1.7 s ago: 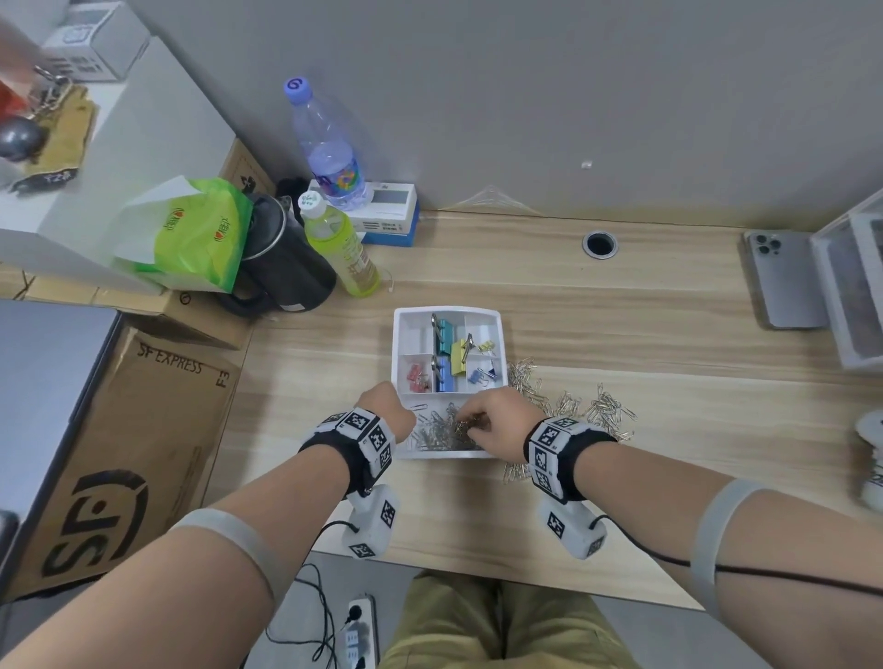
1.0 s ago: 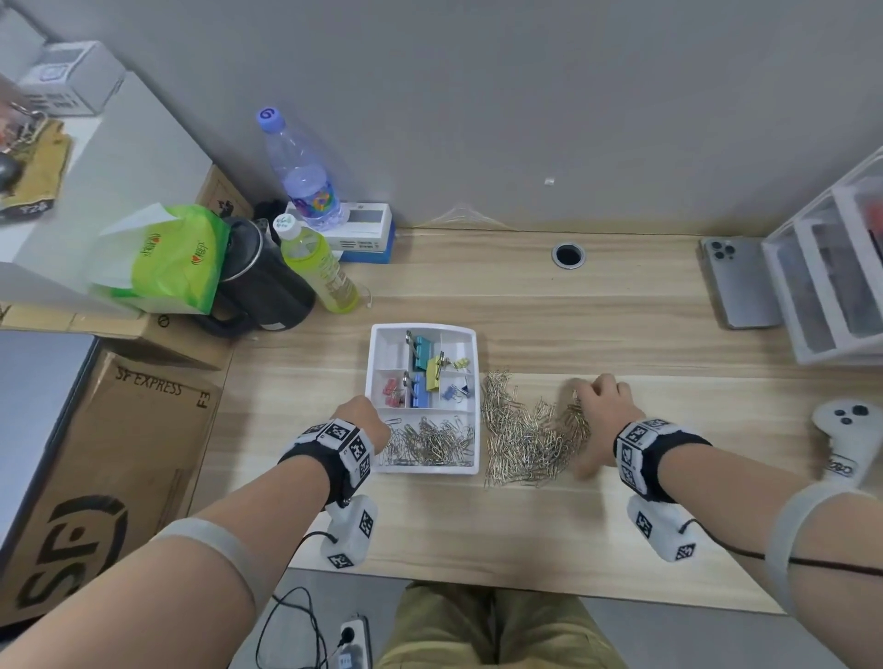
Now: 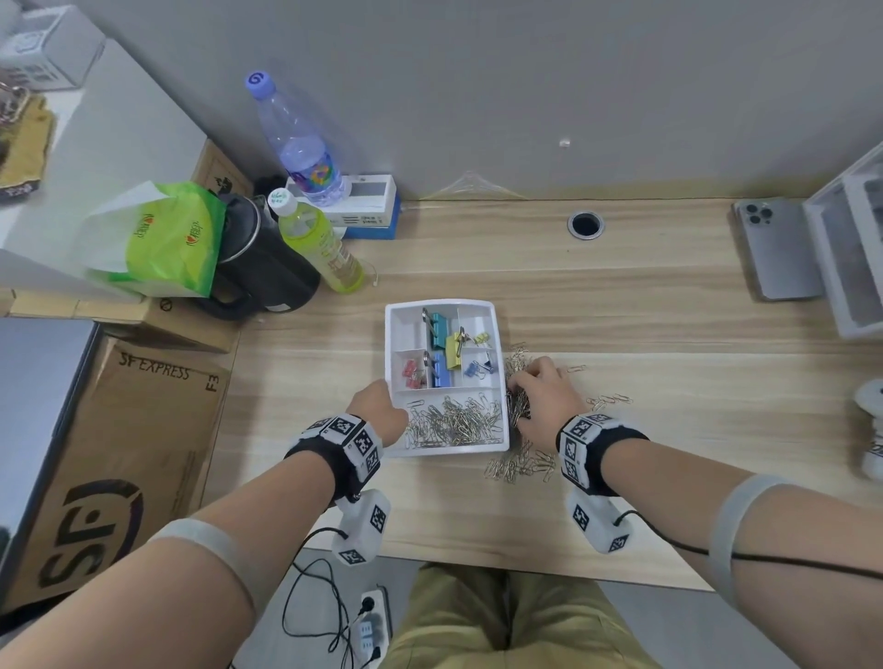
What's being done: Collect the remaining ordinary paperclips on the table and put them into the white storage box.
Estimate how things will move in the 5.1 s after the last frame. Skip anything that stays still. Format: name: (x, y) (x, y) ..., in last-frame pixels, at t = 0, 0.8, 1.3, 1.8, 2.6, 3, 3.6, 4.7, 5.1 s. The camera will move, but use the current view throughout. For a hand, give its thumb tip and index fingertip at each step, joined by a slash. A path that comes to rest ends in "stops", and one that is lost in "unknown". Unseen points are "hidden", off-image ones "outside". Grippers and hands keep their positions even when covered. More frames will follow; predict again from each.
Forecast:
left hand: (392, 412)/(392, 405) (391, 413)/(394, 404) (390, 413)/(390, 403) (379, 407)/(376, 398) (377, 406)/(373, 395) (379, 407)/(374, 401) stops
right hand: (524, 423)/(510, 392) (537, 406)/(519, 404) (470, 429)/(453, 417) (524, 382)/(516, 354) (541, 391)/(533, 366) (547, 411)/(539, 388) (591, 392)/(593, 393) (546, 471)/(529, 380) (505, 469)/(507, 388)

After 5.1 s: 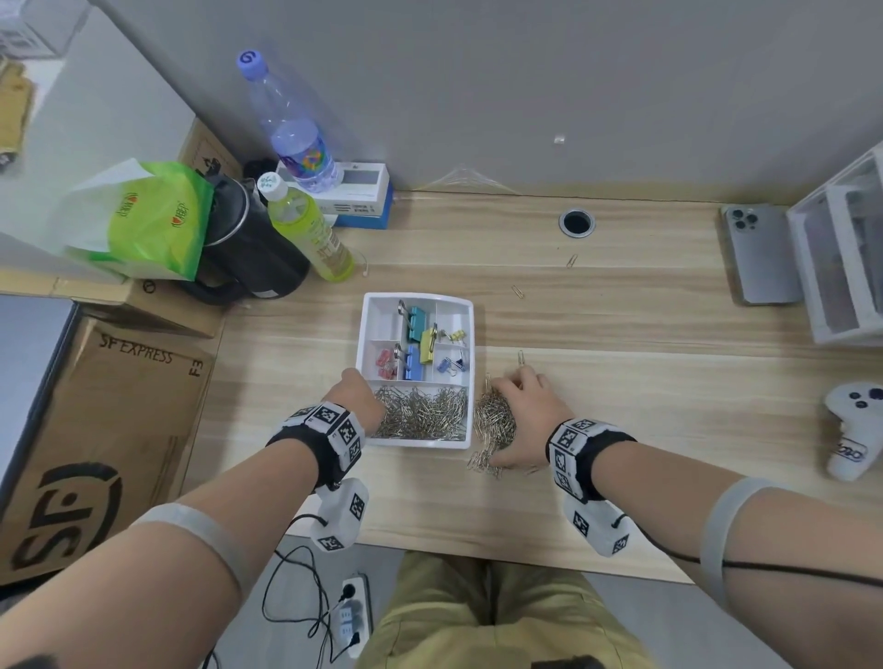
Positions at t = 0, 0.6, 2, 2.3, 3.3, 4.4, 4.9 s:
pile of silver paperclips: (494, 425) (492, 426) (513, 437) (513, 437) (513, 437) (511, 434) (499, 435)
left hand: (365, 402)/(354, 389) (372, 405)/(362, 391) (362, 411)/(362, 413) (369, 405)/(362, 402) (371, 399)/(364, 405) (371, 417)/(362, 424) (377, 420)/(369, 426)
right hand: (488, 461)/(493, 382) (492, 429)/(482, 403) (495, 353)/(487, 351) (557, 288)/(570, 268) (524, 382)/(507, 390) (539, 466)/(521, 395) (493, 478)/(496, 391)

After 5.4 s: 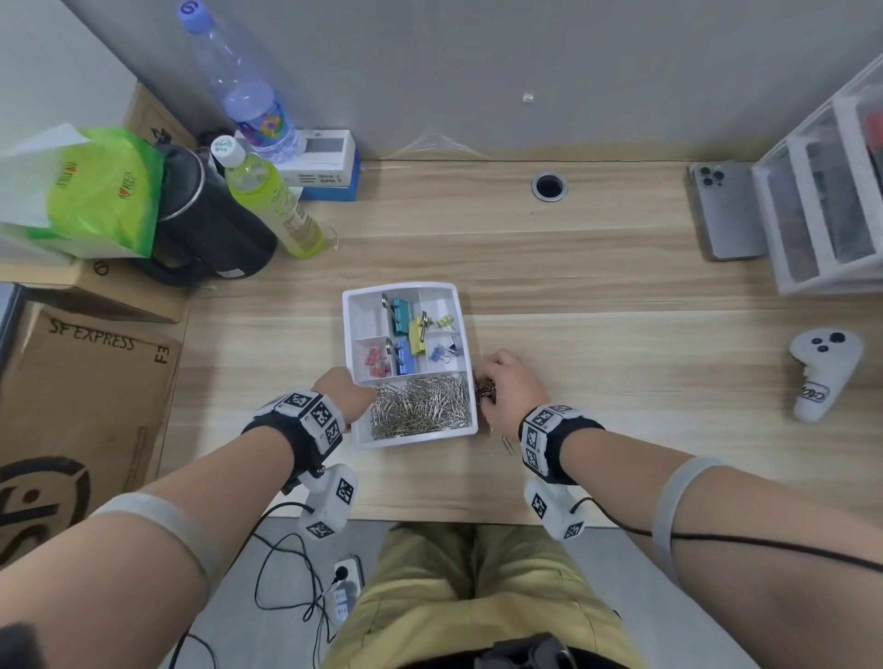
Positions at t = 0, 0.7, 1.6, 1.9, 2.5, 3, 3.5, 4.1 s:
pile of silver paperclips: (487, 392) (481, 375) (502, 398) (490, 396) (487, 397) (482, 396) (493, 388) (435, 397)
right hand: (489, 398)/(478, 385) (470, 383)/(462, 380) (532, 420)/(511, 370) (497, 410)/(489, 372) (482, 427)/(476, 365) (478, 410)/(472, 388) (496, 396)/(482, 399) (432, 406)/(424, 398)

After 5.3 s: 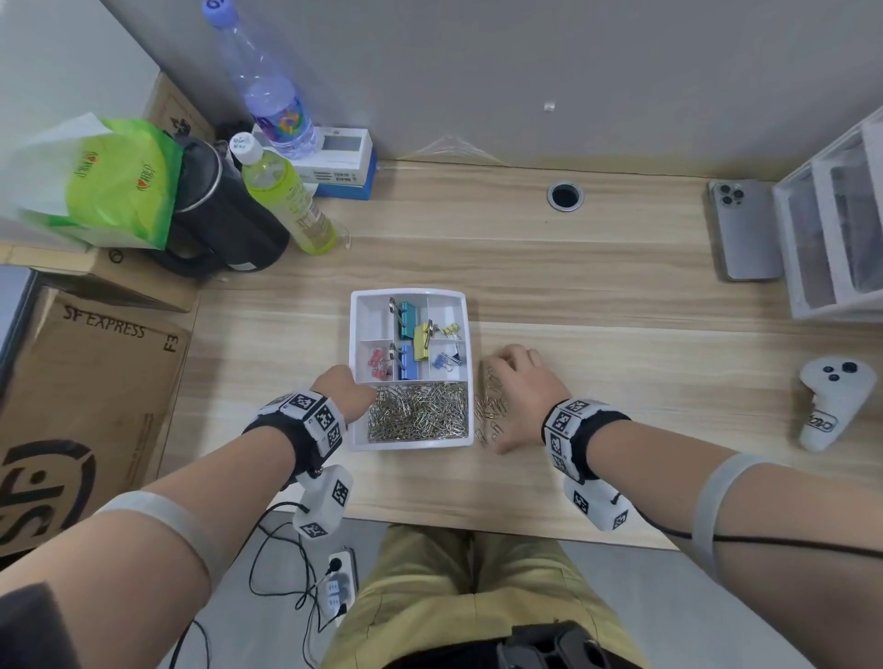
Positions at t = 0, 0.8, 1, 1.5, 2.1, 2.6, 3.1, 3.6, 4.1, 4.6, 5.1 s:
pile of silver paperclips: (493, 407) (491, 405) (493, 404) (493, 398) (432, 414) (497, 424) (497, 424) (499, 417) (498, 424) (493, 420) (494, 416)
right hand: (492, 449)/(489, 362) (484, 411)/(480, 393) (491, 406)/(482, 400) (495, 401)/(483, 402) (428, 423)/(421, 414) (533, 394)/(522, 389) (497, 403)/(495, 405) (493, 423)/(497, 417) (503, 448)/(510, 417) (510, 437)/(497, 445) (498, 432)/(485, 406)

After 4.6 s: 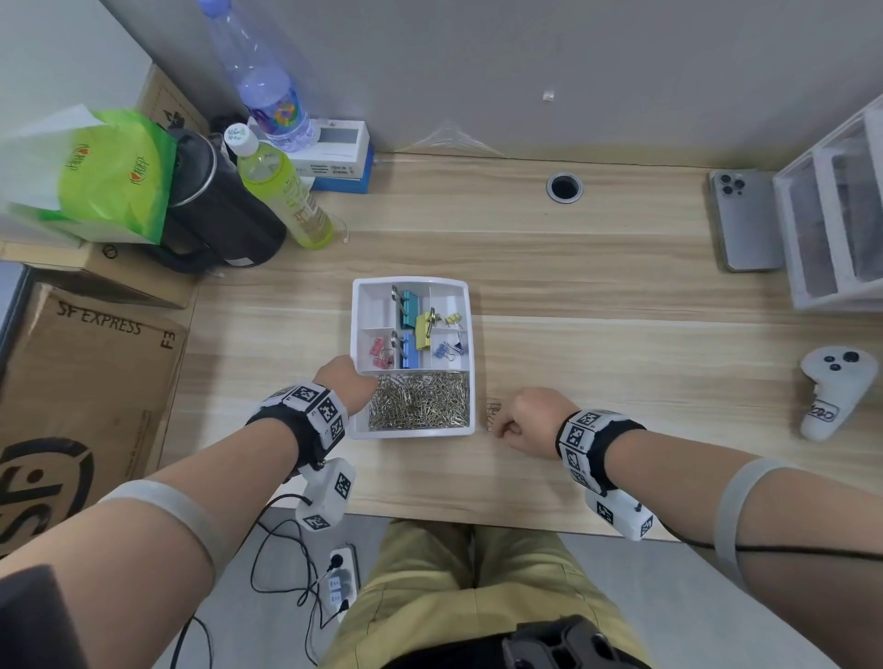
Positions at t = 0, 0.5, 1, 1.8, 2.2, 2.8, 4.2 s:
white storage box: (413, 357) (413, 357) (413, 357) (413, 357) (420, 350) (450, 352) (481, 172)
pile of silver paperclips: (494, 414) (494, 410) (487, 411) (491, 387) (438, 385) hidden hidden
left hand: (366, 381)/(362, 387) (366, 381)/(361, 387) (365, 380)/(361, 386) (365, 381)/(360, 386) (375, 381)/(374, 387) (397, 354)/(396, 357) (415, 215)/(403, 225)
right hand: (511, 430)/(498, 439) (499, 426)/(486, 400) (492, 411)/(481, 413) (503, 396)/(487, 397) (438, 395)/(434, 385) (516, 296)/(523, 279) (542, 213)/(553, 242)

